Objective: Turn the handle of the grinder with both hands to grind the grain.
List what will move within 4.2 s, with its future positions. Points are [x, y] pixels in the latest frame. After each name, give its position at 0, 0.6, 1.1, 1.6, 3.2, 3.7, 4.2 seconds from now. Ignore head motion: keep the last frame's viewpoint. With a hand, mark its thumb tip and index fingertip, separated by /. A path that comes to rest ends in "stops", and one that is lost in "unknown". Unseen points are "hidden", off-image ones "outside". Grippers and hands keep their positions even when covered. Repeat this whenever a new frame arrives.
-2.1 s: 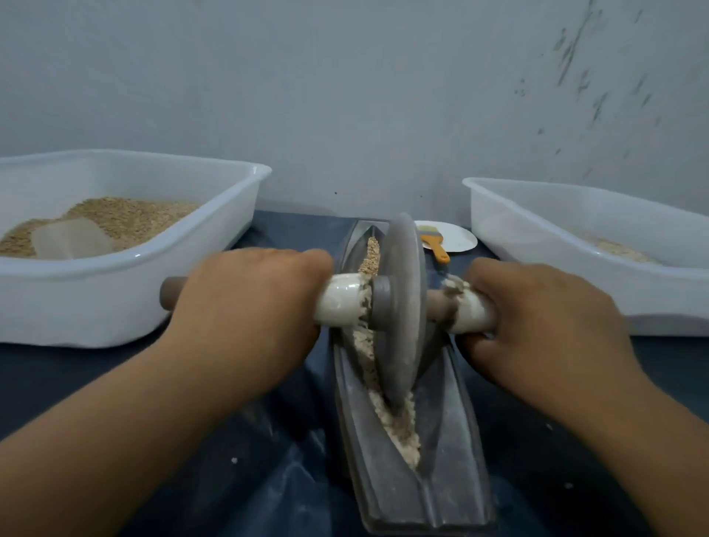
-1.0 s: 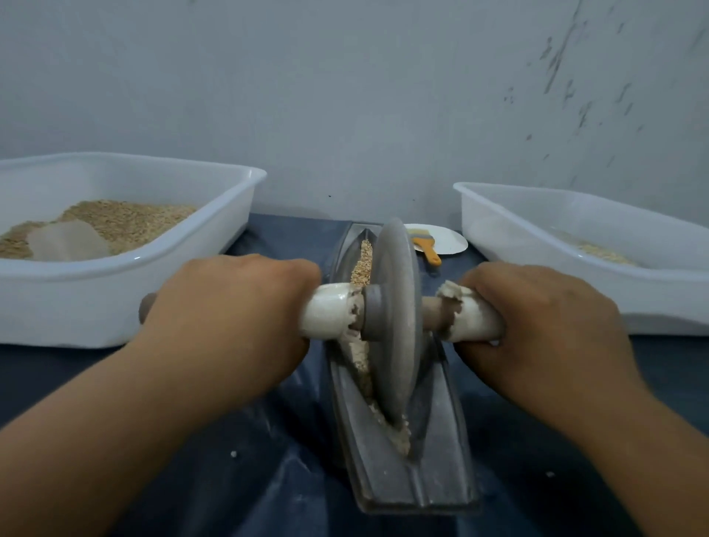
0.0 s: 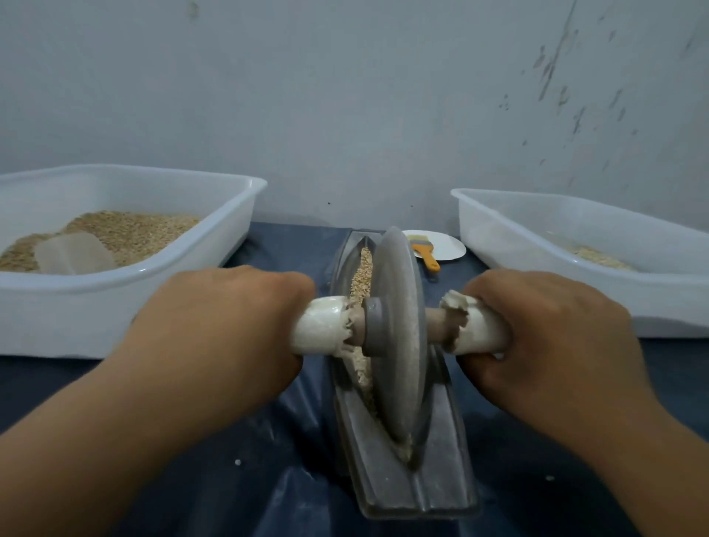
metal grinding wheel with white handles: [397, 329] [389, 314] [396, 327] [390, 312] [392, 317] [396, 319] [386, 307]
left hand: [286, 344]/[283, 322] [290, 314]/[288, 304] unknown
right hand: [469, 348]/[468, 326] [459, 336]/[457, 317] [469, 345]/[471, 326] [457, 335]/[458, 315] [459, 342]/[460, 314] [467, 345]/[469, 313] [451, 327]/[448, 301]

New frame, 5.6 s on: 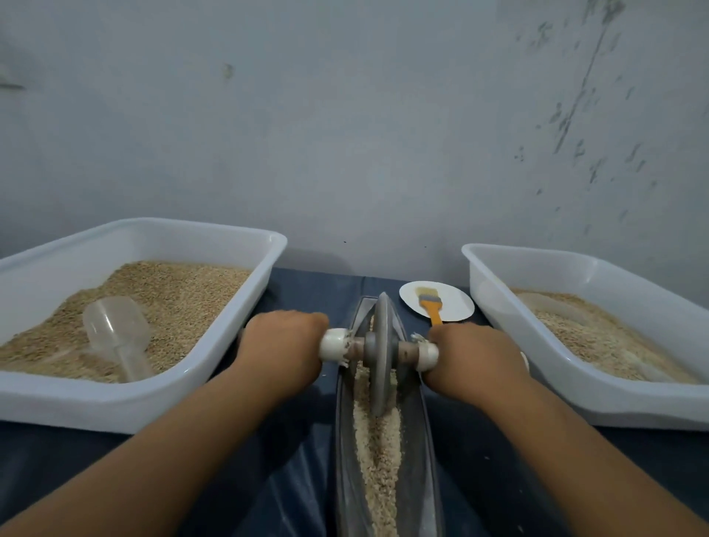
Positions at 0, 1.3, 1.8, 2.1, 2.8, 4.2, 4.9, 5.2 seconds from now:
metal grinding wheel with white handles: [382, 351] [397, 335] [388, 321] [389, 322] [390, 323] [388, 325] [389, 339] [385, 328]
left hand: [317, 347]/[318, 337] [339, 334]/[336, 314] [335, 324]/[335, 310] [340, 325]/[338, 310] [340, 323]/[337, 309] [343, 330]/[342, 316] [341, 346]/[345, 328] [347, 331]/[343, 317]
right hand: [427, 362]/[438, 359] [423, 370]/[425, 360] [414, 335]/[429, 330] [415, 337]/[425, 332] [418, 345]/[426, 337] [416, 340]/[428, 336] [421, 370]/[423, 356] [413, 342]/[422, 331]

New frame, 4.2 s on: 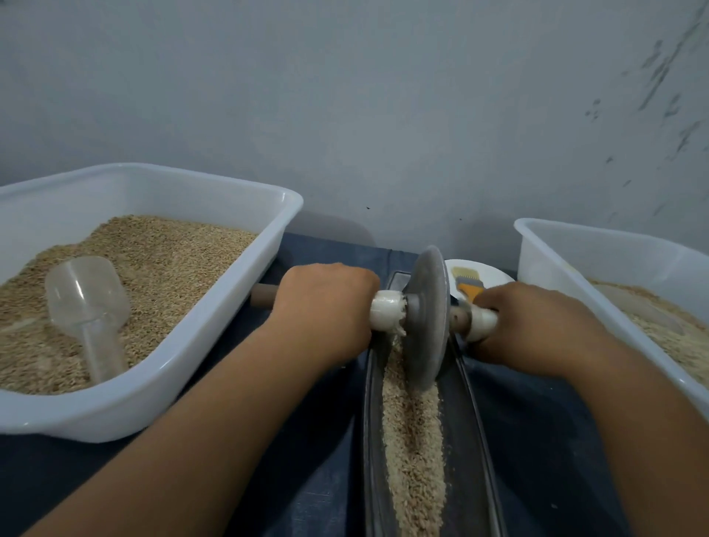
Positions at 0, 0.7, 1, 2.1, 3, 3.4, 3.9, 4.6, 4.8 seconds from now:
metal grinding wheel with white handles: [427, 317] [427, 335] [421, 320] [426, 411] [430, 415] [425, 462] [438, 466] [423, 487] [424, 462]
left hand: [367, 318]/[368, 301] [364, 339]/[370, 317] [372, 320]/[370, 302] [312, 405]/[313, 389] [297, 481]/[302, 417] outside/[279, 476] [278, 501]/[282, 455] outside/[256, 501] [258, 510]/[260, 482]
right hand: [461, 338]/[478, 335] [466, 378]/[470, 361] [457, 340]/[469, 327] [501, 430]/[510, 423] [504, 426]/[503, 421] [511, 459]/[530, 461] [517, 468]/[549, 483] [503, 528]/[555, 510] [506, 463]/[537, 473]

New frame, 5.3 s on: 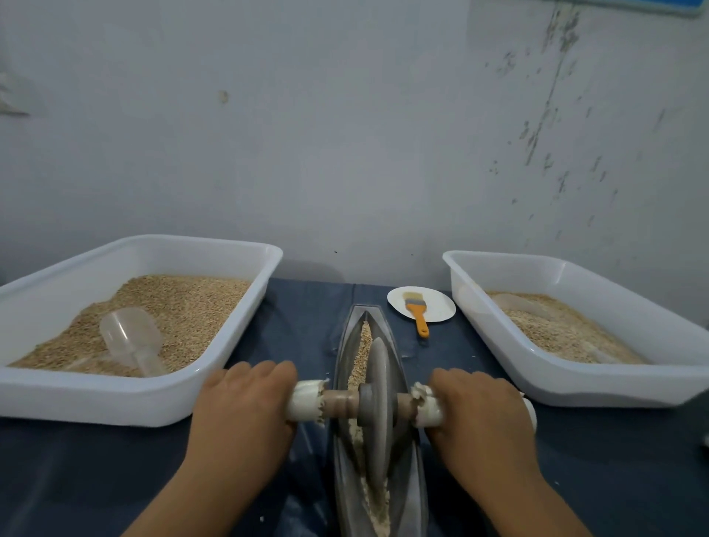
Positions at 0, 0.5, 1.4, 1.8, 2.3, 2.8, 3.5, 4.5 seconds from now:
metal grinding wheel with white handles: [378, 406] [370, 404] [373, 383] [378, 379] [374, 378] [376, 374] [375, 353] [374, 342]
left hand: [277, 440]/[279, 414] [285, 434]/[282, 412] [293, 387]/[289, 380] [299, 368]/[296, 362] [295, 375]/[293, 371] [292, 375]/[292, 369] [302, 352]/[302, 345] [302, 343]/[304, 339]
right hand: [429, 423]/[439, 413] [432, 426]/[439, 409] [422, 389]/[432, 385] [426, 381]/[437, 384] [421, 386]/[430, 382] [424, 376]/[431, 376] [417, 358]/[426, 360] [412, 357]/[412, 346]

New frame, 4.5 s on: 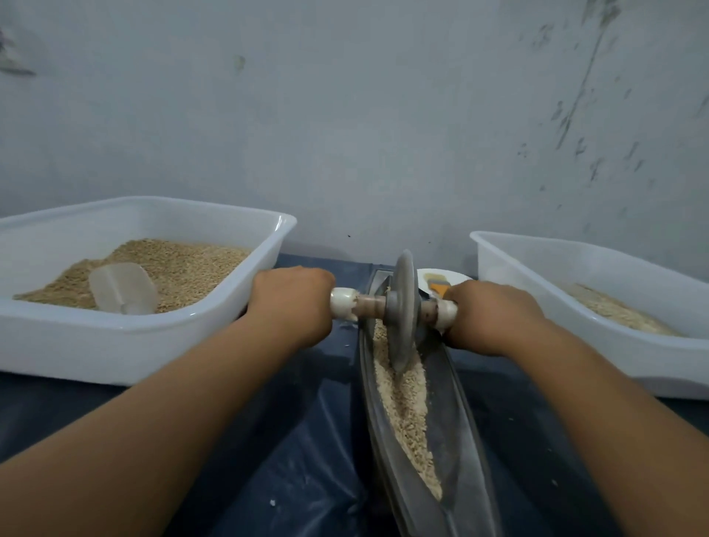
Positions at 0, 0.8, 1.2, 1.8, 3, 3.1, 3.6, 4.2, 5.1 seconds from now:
metal grinding wheel with white handles: [402, 310] [417, 318] [414, 316] [406, 309] [409, 307] [404, 307] [415, 325] [409, 308] [412, 316]
left hand: [318, 308]/[323, 302] [332, 307]/[336, 291] [328, 307]/[331, 295] [327, 310]/[327, 296] [327, 299]/[331, 287] [325, 304]/[330, 291] [333, 314]/[335, 299] [330, 298]/[335, 287] [332, 306]/[329, 298]
right hand: [445, 330]/[445, 318] [457, 359]/[454, 346] [450, 347]/[446, 336] [439, 332]/[452, 326] [444, 335]/[448, 329] [443, 330]/[450, 324] [456, 349]/[457, 342] [447, 340]/[451, 330] [453, 345]/[455, 336]

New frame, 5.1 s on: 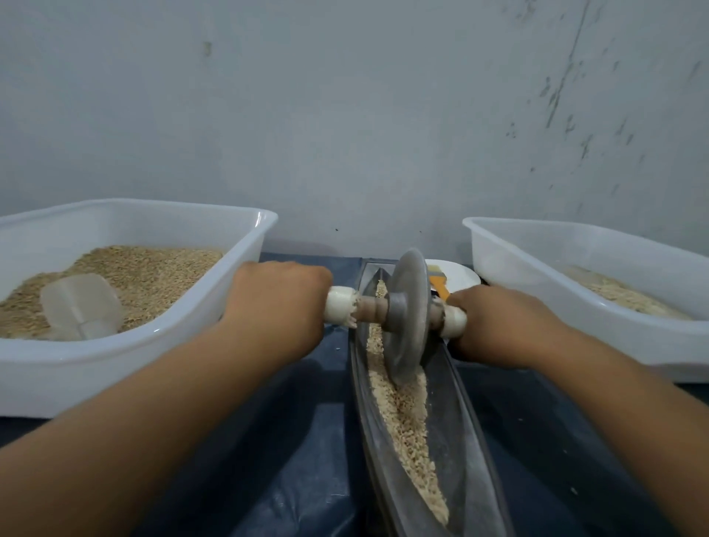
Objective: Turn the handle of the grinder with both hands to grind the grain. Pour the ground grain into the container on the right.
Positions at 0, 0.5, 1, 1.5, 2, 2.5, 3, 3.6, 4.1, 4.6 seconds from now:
metal grinding wheel with white handles: [407, 314] [397, 300] [391, 315] [396, 330] [399, 346] [397, 347] [358, 281] [300, 262] [296, 276] [293, 283]
boat-shaped metal grinding trough: [412, 401] [412, 401] [412, 401] [412, 401] [412, 401] [412, 401] [412, 401] [412, 401] [398, 369] [413, 371]
left hand: [318, 309]/[314, 301] [312, 303]/[317, 293] [307, 324]/[305, 314] [304, 333]/[304, 323] [305, 347]/[301, 335] [318, 361]/[298, 339] [315, 348]/[299, 344] [313, 328]/[295, 349] [310, 341]/[297, 359] [307, 335]/[291, 353]
right hand: [453, 343]/[454, 333] [441, 324]/[445, 311] [440, 323]/[447, 308] [452, 331]/[463, 326] [460, 335]/[473, 336] [464, 369]/[435, 298] [543, 287]/[526, 222] [467, 314]/[461, 288] [410, 356]/[401, 359] [443, 355]/[435, 368]

